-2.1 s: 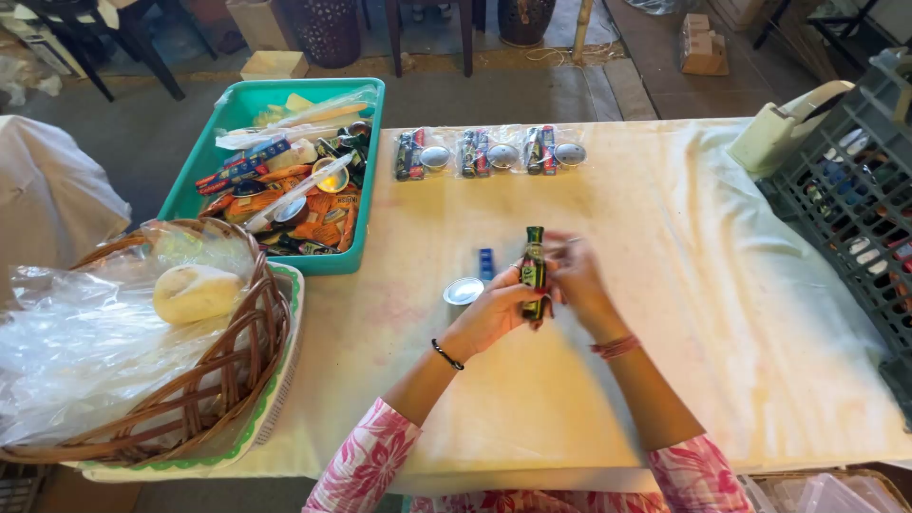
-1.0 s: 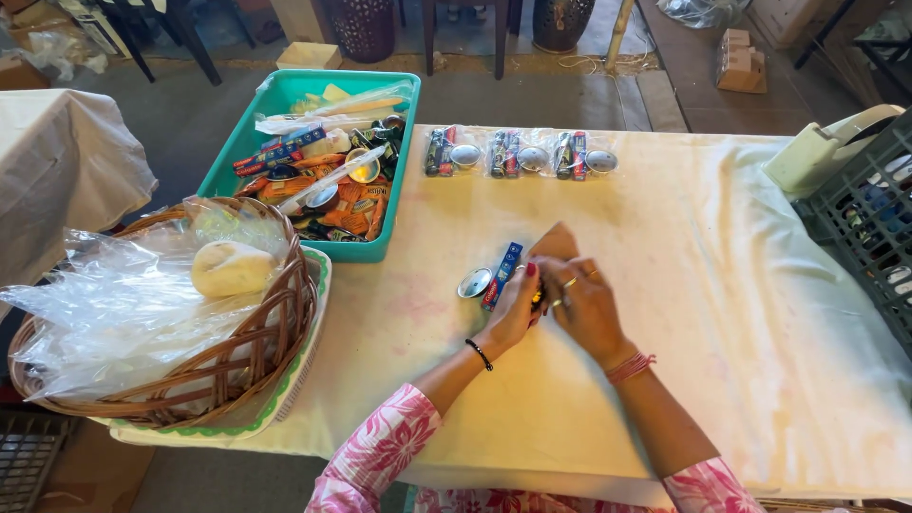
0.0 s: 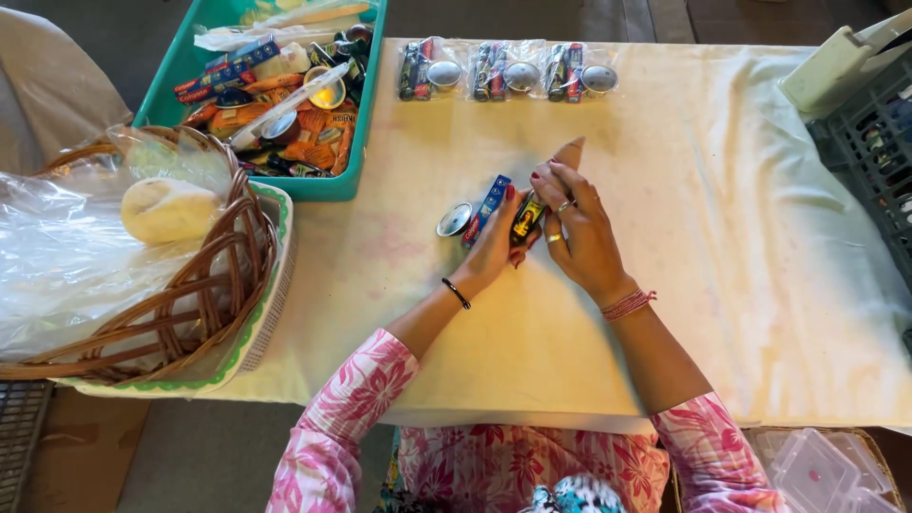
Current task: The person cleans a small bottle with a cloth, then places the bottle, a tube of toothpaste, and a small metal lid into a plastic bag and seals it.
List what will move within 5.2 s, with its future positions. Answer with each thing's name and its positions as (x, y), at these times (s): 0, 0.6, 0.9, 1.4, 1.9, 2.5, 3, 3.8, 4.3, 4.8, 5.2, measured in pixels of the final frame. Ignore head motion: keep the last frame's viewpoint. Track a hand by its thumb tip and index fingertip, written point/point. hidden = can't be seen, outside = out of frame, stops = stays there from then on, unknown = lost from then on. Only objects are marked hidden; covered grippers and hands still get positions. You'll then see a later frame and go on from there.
small dark green bottle: (527, 218) (520, 238) (545, 218) (547, 226) (566, 233) (561, 225) (537, 201) (534, 193) (543, 201) (547, 209) (544, 209)
small brown cloth: (563, 162) (546, 185) (568, 189) (573, 204) (584, 207) (574, 191) (530, 205) (557, 198) (555, 190) (571, 185) (576, 184)
left hand: (509, 194)/(543, 200) (503, 179)/(537, 197) (536, 204)/(549, 210) (545, 209)/(546, 219) (565, 232)/(556, 214) (550, 210)/(555, 234) (506, 186)/(531, 213) (524, 198)/(540, 189) (535, 199)/(553, 191) (539, 199)/(548, 215) (530, 192)/(541, 213)
right hand: (552, 219)/(532, 182) (539, 234)/(521, 200) (571, 192)/(563, 178) (576, 193)/(572, 190) (592, 189)/(579, 198) (583, 181)/(576, 175) (532, 220)/(524, 201) (560, 205)/(556, 186) (556, 210)/(548, 189) (569, 199)/(565, 173) (579, 195)/(576, 168)

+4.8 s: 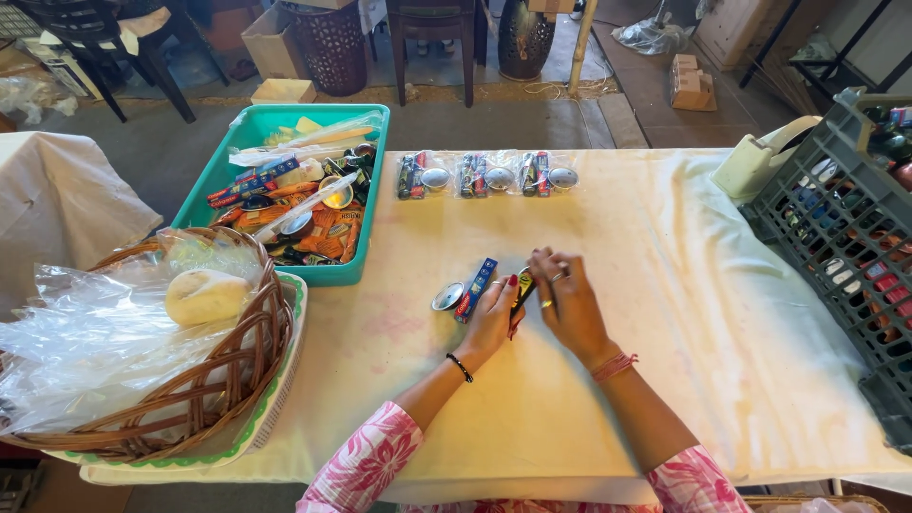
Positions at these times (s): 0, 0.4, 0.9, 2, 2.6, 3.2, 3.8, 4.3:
small dark green bottle: (523, 286) (521, 287) (532, 289) (524, 283) (512, 276) (510, 274) (515, 283) (515, 281)
small brown cloth: (540, 265) (544, 263) (554, 270) (540, 267) (519, 283) (514, 280) (513, 282) (520, 277)
left hand: (514, 278)/(524, 292) (507, 272)/(519, 291) (525, 294)/(533, 283) (507, 276)/(526, 301) (502, 275)/(519, 264) (505, 278)/(509, 269) (485, 266)/(505, 297) (493, 271)/(528, 276)
right hand: (539, 277)/(534, 255) (547, 272)/(542, 250) (555, 270)/(551, 251) (544, 276)/(535, 260) (526, 298)/(512, 284) (522, 294)/(508, 276) stops

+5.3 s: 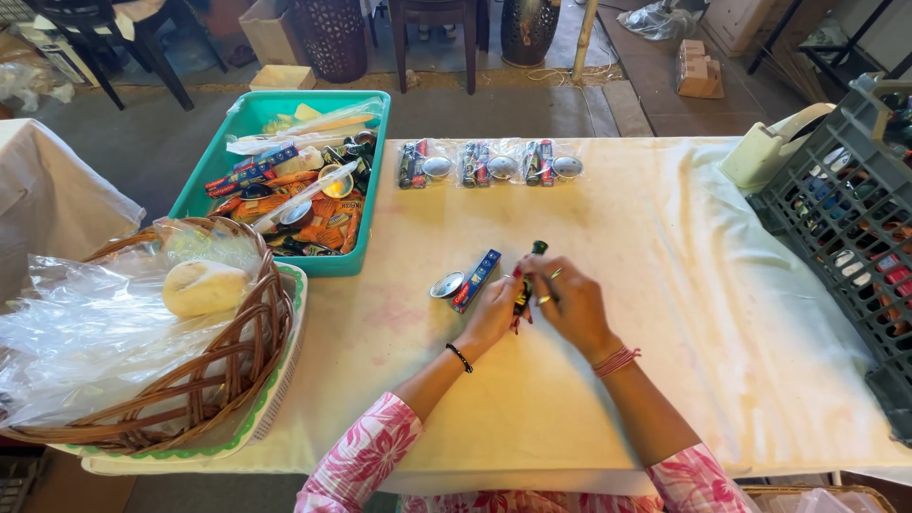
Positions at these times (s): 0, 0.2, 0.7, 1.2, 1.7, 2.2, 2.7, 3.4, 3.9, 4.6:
small dark green bottle: (526, 284) (531, 279) (498, 268) (513, 270) (509, 272) (524, 278) (524, 271) (531, 287) (542, 292) (553, 295)
small brown cloth: (530, 266) (569, 267) (539, 279) (543, 289) (541, 289) (544, 276) (527, 274) (550, 264) (574, 252) (572, 267)
left hand: (511, 274)/(525, 291) (526, 278)/(540, 290) (506, 270)/(512, 268) (507, 270)/(515, 269) (505, 269)/(511, 268) (518, 275)/(530, 268) (504, 269)/(524, 283) (544, 287)/(540, 300) (557, 315)/(552, 273) (552, 308)/(551, 291)
right hand: (535, 276)/(527, 264) (568, 258)/(565, 245) (537, 284)/(532, 262) (547, 289)/(541, 262) (547, 288)/(540, 263) (544, 282)/(541, 262) (532, 287)/(528, 262) (547, 274)/(553, 249) (574, 252)/(582, 236) (579, 251)/(573, 250)

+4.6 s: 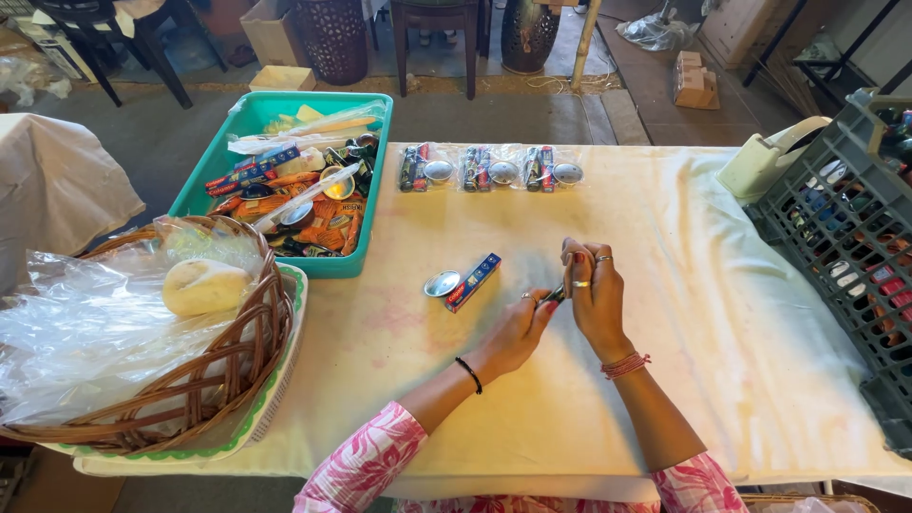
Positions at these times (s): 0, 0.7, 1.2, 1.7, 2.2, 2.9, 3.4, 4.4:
small dark green bottle: (551, 296) (516, 280) (520, 284) (528, 279) (542, 283) (528, 290) (531, 289) hidden
small brown cloth: (571, 269) (529, 267) (531, 270) (547, 263) (591, 251) (548, 262) (554, 262) (524, 280)
left hand: (551, 310)/(549, 293) (486, 258)/(511, 288) (493, 262)/(519, 294) (521, 278)/(529, 285) (547, 301)/(546, 278) (536, 296)/(535, 292) (539, 294)/(532, 283) (533, 302)/(529, 277)
right hand: (579, 253)/(572, 252) (528, 279)/(525, 259) (535, 282)/(526, 265) (551, 269)/(548, 253) (587, 250)/(591, 240) (548, 267)/(548, 250) (556, 267)/(551, 247) (530, 283)/(529, 268)

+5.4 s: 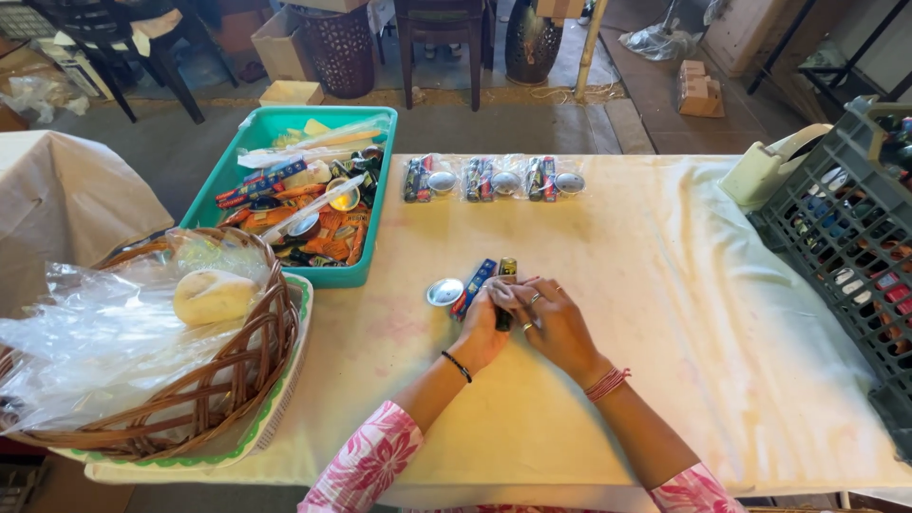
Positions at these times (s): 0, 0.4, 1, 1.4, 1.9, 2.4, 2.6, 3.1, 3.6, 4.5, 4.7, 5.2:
small dark green bottle: (506, 292) (519, 294) (530, 300) (522, 286) (438, 243) stops
blue and red toothpaste box: (473, 288) (473, 288) (473, 288) (473, 288) (473, 288) (473, 288) (469, 284) (519, 297) (520, 300) (519, 301) (512, 289) (514, 279)
small brown cloth: (504, 296) (515, 296) (553, 283) (564, 277) (550, 288) (547, 288) (544, 289) (550, 276) (551, 277) (544, 276) (520, 296) (524, 288)
left hand: (499, 282)/(505, 285) (498, 274)/(526, 274) (545, 311)/(545, 297) (531, 296)/(521, 274) (433, 250)/(429, 235) (420, 246)/(401, 238) (480, 279)/(458, 278) (502, 273)/(524, 315) (503, 271)/(534, 282) (505, 278)/(528, 279) (496, 276)/(526, 289) (494, 276)/(523, 286)
right hand: (520, 307)/(507, 289) (524, 307)/(513, 303) (553, 278)/(557, 271) (567, 269)/(569, 271) (558, 287)/(558, 277) (557, 290)/(550, 278) (553, 292)/(547, 282) (556, 278)/(555, 264) (552, 284)/(547, 267) (546, 279)/(535, 268) (524, 317)/(507, 304) (517, 324)/(498, 302)

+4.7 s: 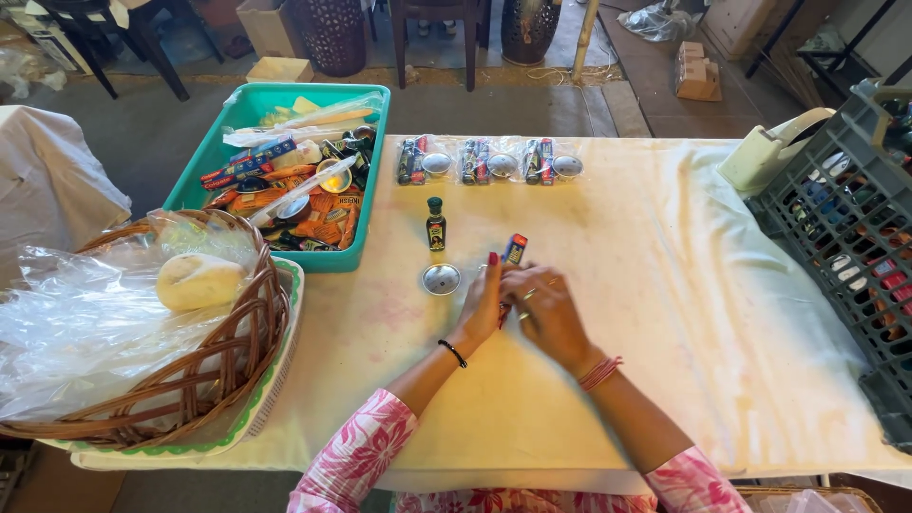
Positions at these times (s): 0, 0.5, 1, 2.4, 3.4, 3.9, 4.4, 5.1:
blue and red toothpaste box: (509, 271) (512, 261) (522, 257) (517, 284) (511, 274) (508, 280) (511, 271) (508, 269)
small brown cloth: (517, 278) (522, 270) (525, 264) (538, 246) (530, 260) (539, 249) (529, 252) (523, 255)
left hand: (493, 257)/(523, 272) (492, 258)/(520, 269) (489, 252)/(522, 263) (529, 291)/(517, 250) (520, 297)/(501, 244) (505, 268)/(506, 268) (492, 258)/(509, 275) (486, 251)/(513, 275)
right hand: (521, 299)/(504, 286) (514, 306)/(495, 284) (517, 309)/(496, 292) (543, 276)/(527, 257) (530, 305)/(501, 284) (529, 279)/(518, 260) (534, 295)/(509, 271) (517, 298)/(498, 283)

